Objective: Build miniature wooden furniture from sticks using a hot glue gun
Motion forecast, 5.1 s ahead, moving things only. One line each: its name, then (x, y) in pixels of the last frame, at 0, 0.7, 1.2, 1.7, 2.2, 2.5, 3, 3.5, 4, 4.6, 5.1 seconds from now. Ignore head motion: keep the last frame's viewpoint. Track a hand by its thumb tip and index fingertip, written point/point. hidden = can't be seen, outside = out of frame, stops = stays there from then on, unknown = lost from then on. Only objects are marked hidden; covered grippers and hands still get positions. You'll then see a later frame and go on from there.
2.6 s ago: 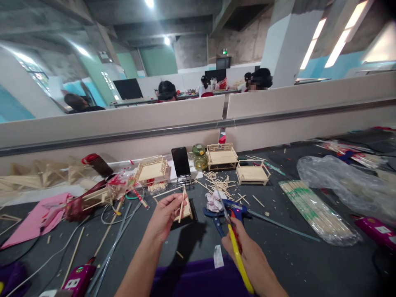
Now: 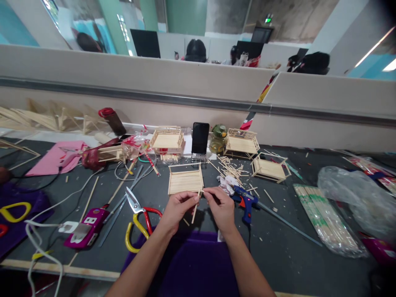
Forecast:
blue hot glue gun: (246, 200) (246, 200) (246, 200) (246, 200) (246, 200) (246, 200) (246, 200) (247, 200) (253, 196) (278, 205) (260, 212)
long wooden stick with glued crosspiece: (196, 208) (181, 206) (195, 209) (200, 208) (205, 207) (200, 205) (199, 205) (217, 193) (225, 191) (222, 184) (218, 184)
short wooden stick: (186, 222) (195, 222) (203, 222) (205, 222) (210, 220) stops
left hand: (200, 197)/(200, 198) (183, 195)/(184, 197) (195, 200)/(195, 202) (201, 201)/(200, 201) (208, 208)/(206, 202) (203, 204)/(202, 203) (201, 205)/(201, 202) (221, 194)/(221, 196) (231, 190)/(229, 192) (227, 185)/(227, 185) (222, 185)/(220, 184)
right hand: (207, 193)/(202, 191) (193, 223)/(190, 226) (205, 221)/(209, 225) (208, 221)/(212, 224) (209, 219)/(214, 219) (212, 215)/(214, 213) (216, 218)/(214, 220) (247, 210)/(248, 208) (252, 208)/(253, 209) (270, 216)/(266, 206) (258, 225)/(248, 224)

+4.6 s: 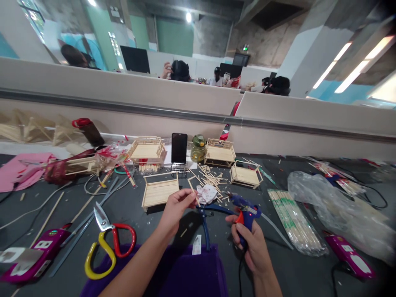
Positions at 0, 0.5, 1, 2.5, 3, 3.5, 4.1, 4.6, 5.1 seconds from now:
blue hot glue gun: (246, 211) (229, 220) (239, 216) (229, 215) (215, 212) (208, 214) (211, 213) (226, 214) (234, 215)
long wooden stick with glued crosspiece: (194, 193) (189, 194) (185, 213) (176, 215) (188, 223) (189, 223) (196, 218) (181, 229) (196, 248)
short wooden stick: (184, 233) (184, 233) (184, 233) (181, 218) (195, 226) (198, 226) (193, 246) (189, 262) (190, 250)
left hand: (197, 194)/(198, 194) (192, 195)/(192, 193) (188, 213)/(188, 212) (182, 218)/(176, 221) (195, 227)/(187, 229) (196, 227)/(191, 228) (196, 223)/(191, 225) (179, 232)/(181, 236) (195, 260)/(193, 263)
right hand: (237, 222)/(236, 213) (224, 233)/(218, 232) (232, 223)/(227, 222) (221, 224)/(217, 223) (199, 222)/(204, 215) (202, 220)/(202, 214) (194, 223)/(201, 215) (213, 221)/(214, 219) (220, 222)/(221, 219)

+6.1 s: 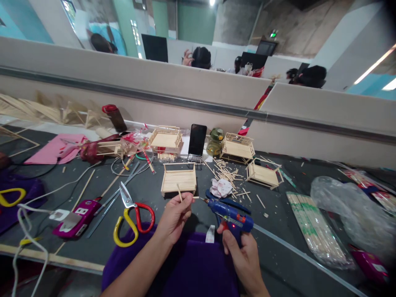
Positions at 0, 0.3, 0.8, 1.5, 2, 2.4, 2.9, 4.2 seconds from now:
long wooden stick with glued crosspiece: (181, 196) (182, 196) (184, 196) (184, 197) (185, 197) (187, 198) (187, 198) (190, 199)
short wooden stick: (195, 198) (196, 198) (198, 198) (198, 199) (199, 199) (201, 199) (201, 200) (202, 203)
left hand: (194, 196)/(191, 199) (195, 197)/(192, 200) (197, 197)/(194, 200) (197, 197)/(194, 199) (198, 197)/(196, 200) (198, 197)/(198, 201) (200, 198)/(198, 203) (201, 198)/(199, 208)
right hand: (224, 231)/(219, 230) (225, 231)/(220, 233) (227, 231)/(222, 237) (227, 231)/(225, 240) (227, 231)/(225, 238) (228, 233)/(223, 236) stops

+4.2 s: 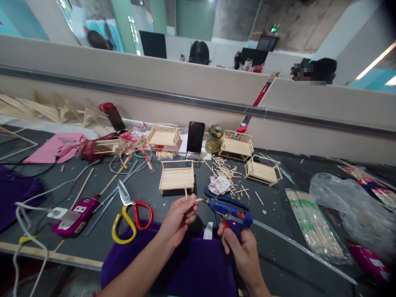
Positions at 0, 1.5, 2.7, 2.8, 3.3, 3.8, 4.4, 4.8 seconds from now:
blue hot glue gun: (234, 215) (233, 200) stops
long wooden stick with glued crosspiece: (186, 196) (182, 201) (177, 203) (178, 204) (180, 205) stops
short wooden stick: (199, 200) (194, 203) (186, 215) (186, 215) stops
left hand: (198, 195)/(196, 205) (190, 199)/(193, 207) (180, 199)/(181, 195) (180, 200)/(182, 195) (182, 201)/(184, 197) stops
right hand: (225, 229)/(220, 232) (196, 207)/(194, 205) (193, 216)/(185, 214) (193, 215)/(186, 214) (195, 216)/(188, 215) (194, 217)/(186, 215) stops

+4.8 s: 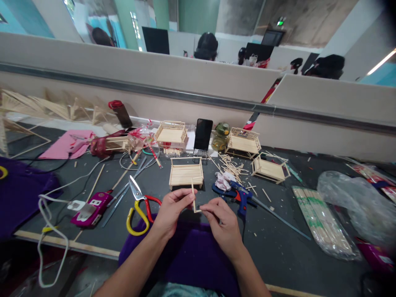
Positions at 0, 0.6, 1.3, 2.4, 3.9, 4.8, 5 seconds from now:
long wooden stick with glued crosspiece: (194, 198) (193, 198) (194, 198) (172, 188) (185, 200) (202, 209) (202, 210)
short wooden stick: (199, 211) (200, 210) (200, 212) (176, 198) (194, 183) (193, 192) (193, 193)
left hand: (197, 195)/(197, 192) (196, 195)/(197, 191) (197, 195)/(197, 193) (175, 182)/(175, 185) (190, 200)/(186, 200) (192, 193)/(190, 199) (192, 194)/(191, 199)
right hand: (206, 212)/(199, 210) (207, 212)/(201, 206) (207, 212)/(201, 210) (212, 204)/(207, 201) (200, 184)/(200, 181) (197, 198)/(196, 200) (198, 198)/(196, 201)

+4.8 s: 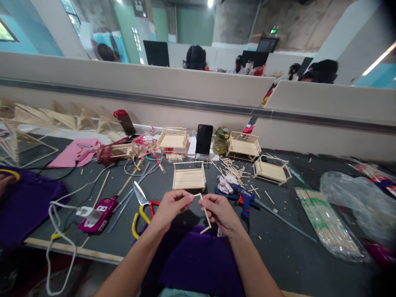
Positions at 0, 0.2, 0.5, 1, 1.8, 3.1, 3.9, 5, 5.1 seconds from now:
long wooden stick with glued crosspiece: (205, 211) (206, 212) (208, 212) (211, 207) (212, 207) (213, 207) (213, 207) (207, 208) (205, 209)
short wooden stick: (197, 196) (197, 196) (198, 196) (203, 191) (204, 192) (204, 192) (205, 192) (202, 194) (201, 196)
left hand: (195, 196)/(194, 202) (196, 197)/(195, 202) (197, 197)/(195, 203) (196, 200)/(202, 205) (209, 223)/(204, 230) (211, 225)/(206, 231) (210, 224)/(206, 231) (200, 225)/(198, 231) (195, 224)/(192, 231)
right hand: (201, 201)/(200, 203) (202, 201)/(200, 204) (203, 202)/(202, 204) (209, 198)/(207, 200) (209, 197)/(208, 200) (209, 197)/(210, 200) (210, 198)/(210, 200) (206, 199)/(205, 204) (203, 200)/(203, 206)

